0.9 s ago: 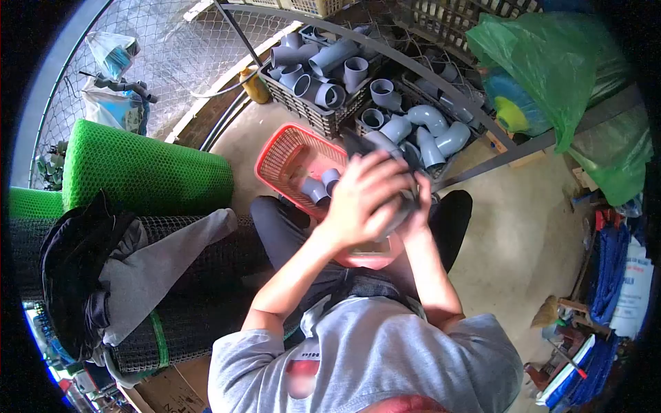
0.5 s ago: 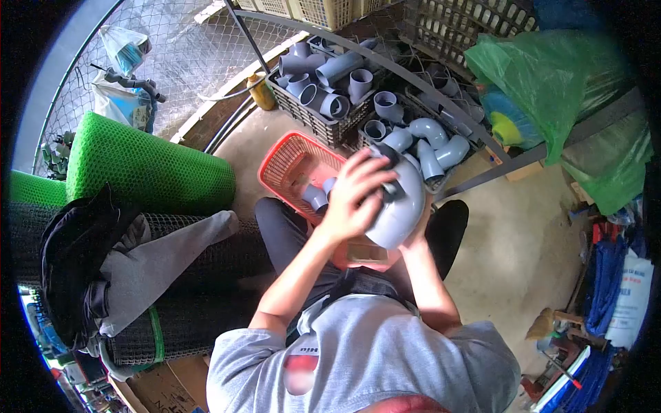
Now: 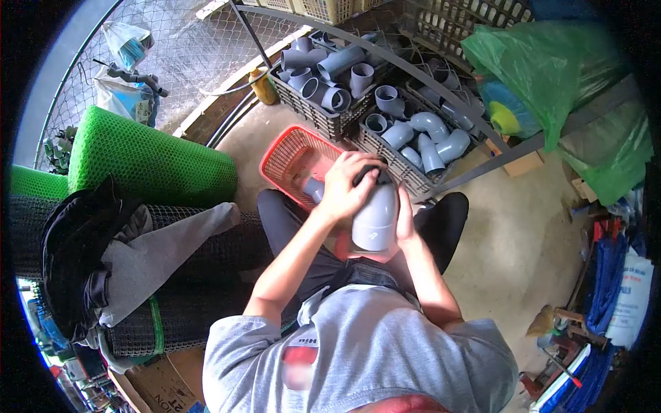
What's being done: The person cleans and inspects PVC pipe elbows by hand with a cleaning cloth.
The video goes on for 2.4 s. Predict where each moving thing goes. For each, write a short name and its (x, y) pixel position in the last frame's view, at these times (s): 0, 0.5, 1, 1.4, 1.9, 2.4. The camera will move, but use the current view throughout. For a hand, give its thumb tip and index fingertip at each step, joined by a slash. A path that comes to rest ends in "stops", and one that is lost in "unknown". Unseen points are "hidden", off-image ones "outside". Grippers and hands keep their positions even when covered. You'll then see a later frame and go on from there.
large gray PVC elbow: (376, 210) (364, 204) (356, 189) (386, 207) (398, 188) (376, 197)
dark cleaning cloth: (370, 174) (343, 161) (321, 181) (363, 198) (376, 193) (387, 232)
left hand: (375, 176)/(381, 165) (342, 159)/(358, 154) (332, 184)/(328, 155) (375, 238)/(384, 186) (376, 213)/(384, 180) (384, 242)/(402, 220)
right hand: (402, 182)/(377, 176) (400, 184)/(393, 165) (371, 192)/(404, 152) (411, 180)/(371, 176) (430, 170)/(396, 157) (412, 184)/(384, 173)

